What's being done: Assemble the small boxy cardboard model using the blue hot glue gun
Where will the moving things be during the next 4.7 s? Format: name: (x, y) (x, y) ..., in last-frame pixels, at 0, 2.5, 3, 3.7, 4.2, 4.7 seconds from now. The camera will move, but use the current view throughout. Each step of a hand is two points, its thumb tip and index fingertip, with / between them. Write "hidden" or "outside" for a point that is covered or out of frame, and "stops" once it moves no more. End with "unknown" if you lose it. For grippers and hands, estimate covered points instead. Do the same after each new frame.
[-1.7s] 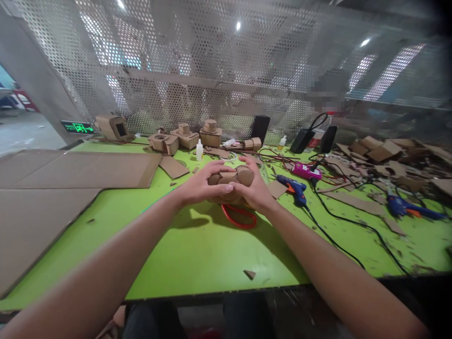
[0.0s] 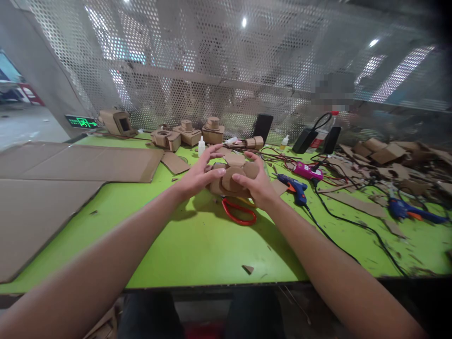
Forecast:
small boxy cardboard model: (232, 179) (231, 169) (225, 164) (233, 153) (236, 150) (239, 155)
left hand: (227, 173)/(225, 149) (227, 174)/(222, 160) (206, 149)/(218, 155) (221, 156)/(222, 169) (225, 158)/(229, 171) (227, 166)/(230, 167)
right hand: (231, 177)/(244, 155) (230, 178)/(242, 155) (230, 178)/(247, 149) (224, 177)/(256, 143) (232, 174)/(275, 133) (239, 173)/(266, 141)

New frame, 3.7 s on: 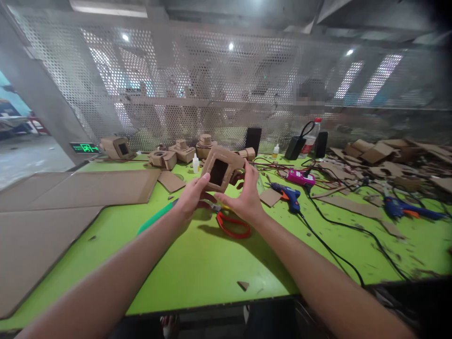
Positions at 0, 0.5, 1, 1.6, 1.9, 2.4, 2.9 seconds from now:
small boxy cardboard model: (222, 169) (224, 167) (227, 171) (224, 185) (224, 188) (216, 184) (216, 184)
blue hot glue gun: (289, 195) (289, 195) (289, 195) (289, 195) (289, 195) (289, 195) (308, 177)
left hand: (211, 174)/(214, 184) (213, 176)/(220, 187) (215, 183)/(221, 182) (210, 189)/(218, 179) (213, 193)/(219, 182) (206, 185)/(208, 181) (205, 187)/(209, 182)
right hand: (215, 193)/(243, 158) (222, 190)/(255, 151) (227, 190)/(252, 155) (239, 183)/(246, 156) (235, 185)/(242, 159) (288, 200)/(301, 207) (295, 200)/(297, 193)

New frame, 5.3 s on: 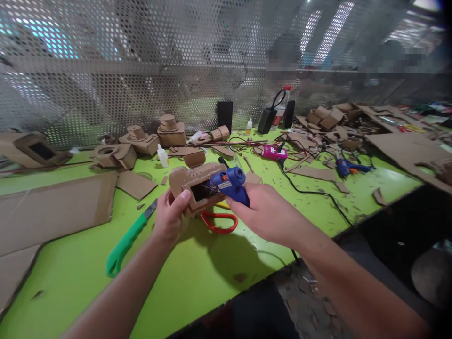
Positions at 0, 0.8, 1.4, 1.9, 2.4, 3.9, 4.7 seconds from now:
left hand: (186, 191)/(191, 187) (190, 195)/(191, 187) (192, 195)/(194, 190) (194, 196)/(194, 189) unknown
right hand: (230, 200)/(234, 209) (238, 204)/(244, 210) (238, 204)/(240, 207) (238, 204)/(241, 207) (235, 204)/(240, 210) (233, 206)/(234, 205) (230, 205)/(233, 209)

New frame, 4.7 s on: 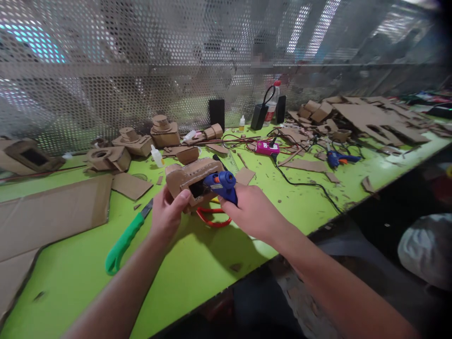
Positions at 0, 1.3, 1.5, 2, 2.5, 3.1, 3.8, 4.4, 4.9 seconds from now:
small boxy cardboard model: (194, 180) (195, 181) (199, 183) (202, 183) (204, 187) stops
blue hot glue gun: (222, 185) (268, 173) (274, 177) (267, 197) (240, 188) (233, 184) (235, 185) (232, 190) (233, 190)
left hand: (187, 191)/(187, 184) (179, 186)/(182, 182) (185, 191)/(188, 181) (192, 195)/(194, 183) (201, 190)/(197, 191) (201, 189)/(200, 192) stops
right hand: (223, 199)/(226, 203) (257, 187)/(259, 193) (263, 193)/(261, 197) (252, 204)/(260, 211) (241, 195)/(247, 200) (239, 193)/(245, 196) (240, 194)/(246, 197) (235, 197)/(239, 199) (241, 196)/(244, 192)

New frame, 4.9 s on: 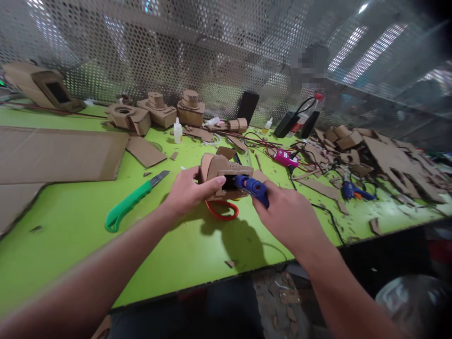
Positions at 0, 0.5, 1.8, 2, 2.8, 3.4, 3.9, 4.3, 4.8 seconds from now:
small boxy cardboard model: (225, 176) (224, 171) (213, 165) (217, 169) (220, 170) (225, 171) (223, 167) (225, 163) (221, 166)
blue hot glue gun: (253, 188) (317, 201) (286, 186) (288, 181) (289, 186) stops
left hand: (225, 179)/(217, 181) (211, 168)/(213, 172) (200, 163)/(203, 161) (201, 171)/(204, 160) (206, 173)/(208, 159) (216, 171)/(215, 163) unknown
right hand: (258, 196)/(259, 194) (291, 205)/(288, 207) (289, 194)/(290, 181) (292, 189)/(292, 177) (228, 183)/(225, 143) (236, 187)/(226, 149) (237, 183)/(222, 158) (231, 177)/(232, 148) (228, 175)/(229, 149)

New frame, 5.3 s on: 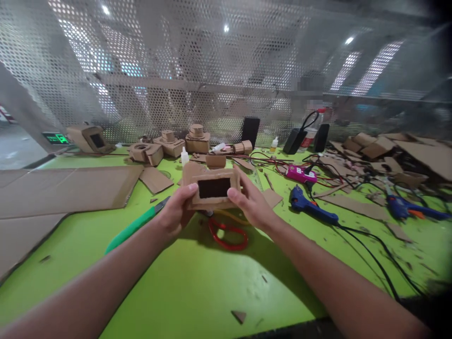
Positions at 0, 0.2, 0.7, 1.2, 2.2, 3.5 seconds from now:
small boxy cardboard model: (212, 186) (205, 178) (207, 176) stops
blue hot glue gun: (308, 205) (308, 205) (310, 192) (255, 195) (228, 175) (234, 176)
left hand: (197, 184)/(208, 179) (192, 180)/(199, 170) (191, 180)/(196, 175) (195, 179)/(199, 178) (198, 178)/(204, 175) (199, 178)/(204, 175)
right hand: (228, 183)/(231, 161) (284, 177)/(283, 163) (315, 204)/(310, 196) (248, 212)/(249, 218) (220, 189)/(224, 194) (227, 191)/(228, 193)

